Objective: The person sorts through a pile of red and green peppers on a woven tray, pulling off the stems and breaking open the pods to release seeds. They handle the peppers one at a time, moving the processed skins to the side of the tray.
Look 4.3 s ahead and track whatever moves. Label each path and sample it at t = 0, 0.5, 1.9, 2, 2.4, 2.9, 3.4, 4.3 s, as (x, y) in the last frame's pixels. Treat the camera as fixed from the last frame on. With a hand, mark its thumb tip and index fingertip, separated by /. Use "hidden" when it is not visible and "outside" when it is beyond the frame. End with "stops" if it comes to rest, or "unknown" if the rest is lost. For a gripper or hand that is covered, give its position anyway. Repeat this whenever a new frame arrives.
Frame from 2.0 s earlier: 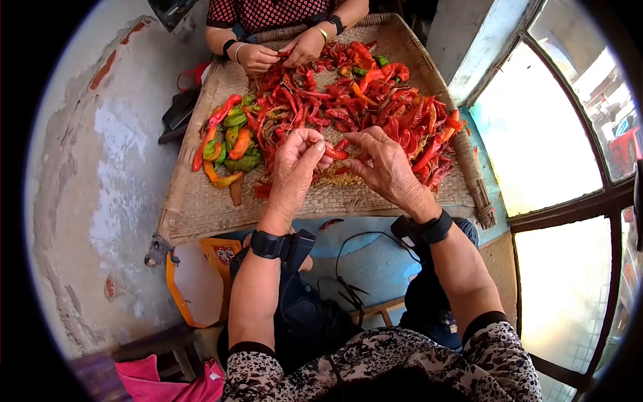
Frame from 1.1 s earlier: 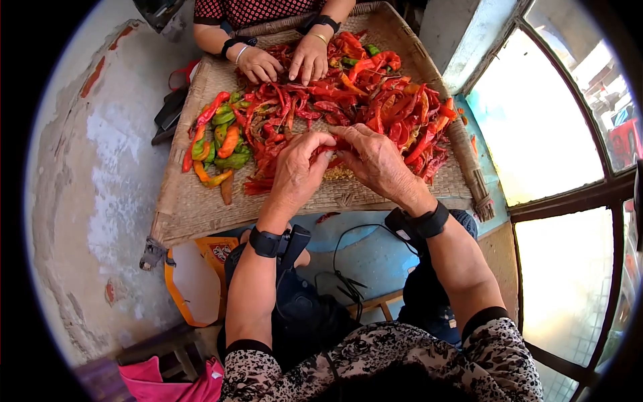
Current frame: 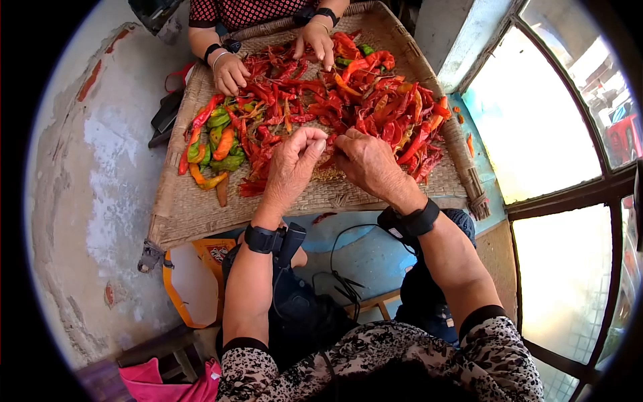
long red pepper: hidden hidden (329, 116) (380, 114) hidden hidden hidden hidden
pointed red pepper: hidden hidden (300, 150) (298, 147) (320, 146) hidden hidden hidden
slender red pepper: hidden hidden hidden hidden hidden hidden (315, 167) (414, 87)
left hand: (326, 142)/(322, 134) (307, 149)/(304, 143) (285, 135)/(283, 130) (283, 133)/(281, 128) (313, 138)/(310, 126) (273, 127)/(283, 110) (311, 168)/(313, 152) (292, 151)/(288, 135)
right hand: (338, 158)/(339, 145) (370, 119)/(375, 91) (364, 120)/(374, 113) (387, 105)/(396, 92) (325, 155)/(326, 137) (356, 130)/(367, 87) (384, 106)/(392, 97) (392, 98)/(402, 109)

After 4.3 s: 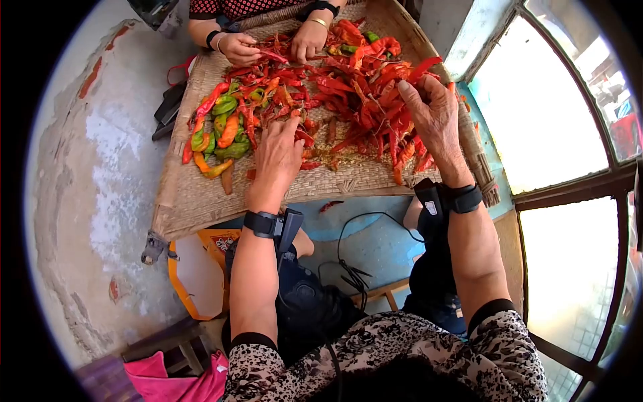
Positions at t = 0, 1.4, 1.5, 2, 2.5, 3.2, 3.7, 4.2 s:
dried yellow-brown pepper: hidden hidden hidden (334, 132) (382, 87) (409, 92) hidden hidden
wrinkled orange-red pepper: hidden hidden hidden hidden hidden (309, 125) (406, 71) hidden
left hand: (299, 136)/(295, 121) (314, 123)/(309, 123) (305, 127)/(301, 121) (309, 132)/(305, 125) (294, 126)/(288, 117) (320, 123)/(322, 122) (301, 149)/(298, 142) (320, 139)/(311, 135)
right hand: (400, 81)/(411, 93) (363, 116)/(364, 108) (356, 124)/(357, 116) (344, 135)/(345, 125) (372, 98)/(384, 104) (339, 141)/(338, 116) (405, 94)/(415, 88) (356, 130)/(353, 102)

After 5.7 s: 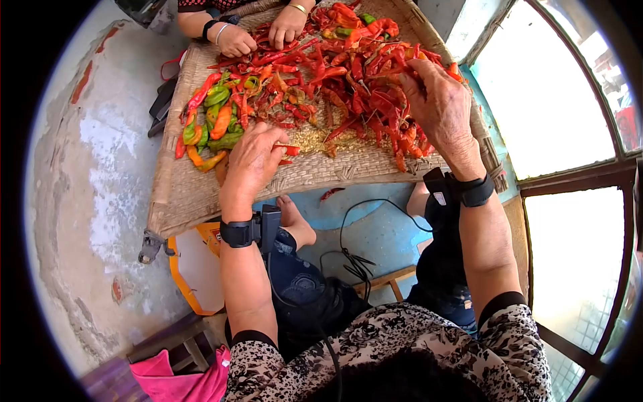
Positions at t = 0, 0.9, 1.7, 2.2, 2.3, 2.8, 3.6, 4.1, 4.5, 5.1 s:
red pepper with curved stem: (286, 150) (342, 124) hidden hidden hidden hidden hidden hidden hidden hidden
tapered orange-red pepper: hidden hidden (306, 130) (394, 62) (413, 53) (413, 72) (413, 72) (413, 72) hidden hidden
shriveled brown pepper: hidden hidden hidden hidden hidden hidden hidden hidden (333, 111) (426, 79)
left hand: (279, 145)/(278, 138) (317, 119)/(318, 118) (303, 116)/(303, 117) (336, 133)/(325, 128) (338, 147)/(326, 136) (337, 129)/(330, 125) (327, 130)/(321, 123) (323, 129)/(320, 129) (319, 120)/(318, 108) (323, 116)/(320, 80)
right hand: (400, 75)/(410, 64) (346, 123)/(352, 118) (375, 87)/(384, 60) (387, 85)/(397, 83) (401, 76)/(413, 79) (346, 138)/(348, 121) (371, 95)/(375, 82) (358, 121)/(363, 110) (389, 85)/(393, 59) (440, 72)/(436, 50)

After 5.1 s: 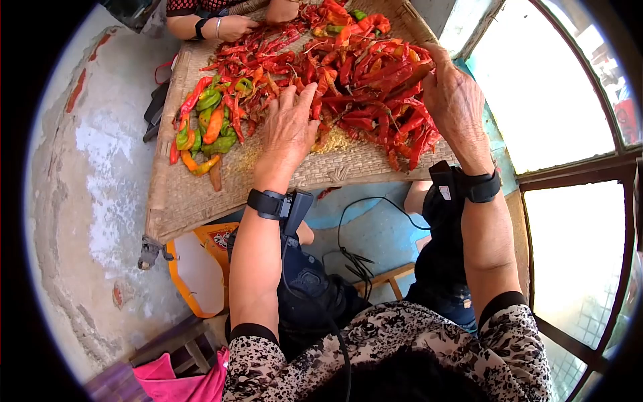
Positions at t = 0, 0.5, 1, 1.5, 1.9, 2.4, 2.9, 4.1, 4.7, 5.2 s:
plump orange-red pepper: hidden hidden (321, 121) (324, 116) (355, 79) (355, 79) (355, 79) (355, 79) (355, 79) hidden
left hand: (314, 117)/(310, 80) (306, 115)/(308, 102) (298, 126)/(303, 111) (282, 105)/(281, 92) (305, 109)/(303, 98) (316, 122)/(311, 108) (317, 108)/(315, 93) (303, 114)/(307, 101) (316, 105)/(310, 95) (301, 110)/(292, 90)
right hand: (432, 68)/(427, 45) (380, 86)/(373, 70) (341, 129)/(341, 112) (338, 128)/(345, 117) (335, 111)/(338, 83) (375, 63)/(383, 48) (340, 118)/(346, 104) (342, 118)/(346, 110) (339, 130)/(346, 116) (368, 83)/(375, 80)

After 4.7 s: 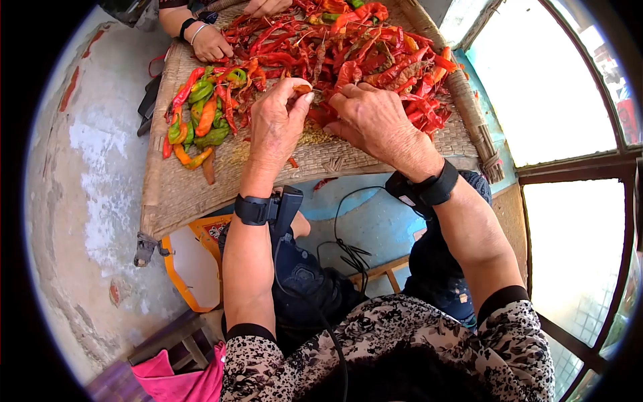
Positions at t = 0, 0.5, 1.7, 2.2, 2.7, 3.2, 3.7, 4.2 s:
small yellowish pepper: hidden hidden hidden hidden hidden (312, 115) (353, 50) (373, 55)
left hand: (310, 94)/(304, 83) (295, 99)/(285, 79) (283, 97)/(277, 82) (306, 89)/(298, 75) (313, 125)/(308, 114) (310, 123)/(305, 119) (301, 126)/(306, 112) (305, 114)/(305, 108)
right hand: (335, 119)/(342, 105) (365, 71)/(372, 68) (332, 103)/(329, 95) (324, 103)/(323, 62) (362, 66)/(370, 31) (330, 122)/(315, 105) (362, 56)/(366, 44) (324, 121)/(324, 103)

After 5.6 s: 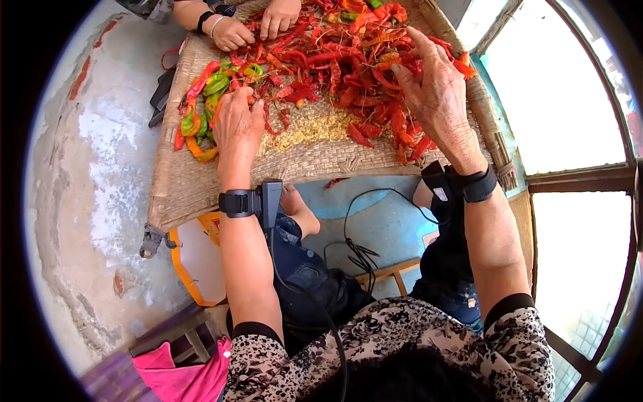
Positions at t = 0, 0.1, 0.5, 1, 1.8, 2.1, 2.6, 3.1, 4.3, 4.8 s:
short orange pepper: hidden hidden hidden (313, 93) (341, 83) (395, 46) hidden hidden hidden hidden
left hand: (260, 96)/(250, 88) (259, 102)/(244, 89) (278, 108)/(277, 89) (307, 113)/(309, 69) (337, 109)/(334, 59) (313, 106)/(302, 82) (333, 105)/(331, 95) (310, 91)/(309, 79) (315, 137)/(320, 132) (318, 103)/(316, 90)
right hand: (399, 65)/(410, 30) (404, 63)/(415, 28) (379, 84)/(373, 55) (352, 111)/(341, 83) (332, 112)/(338, 114) (390, 62)/(399, 53) (354, 112)/(345, 83) (388, 64)/(388, 29) (338, 143)/(342, 127) (371, 82)/(379, 79)

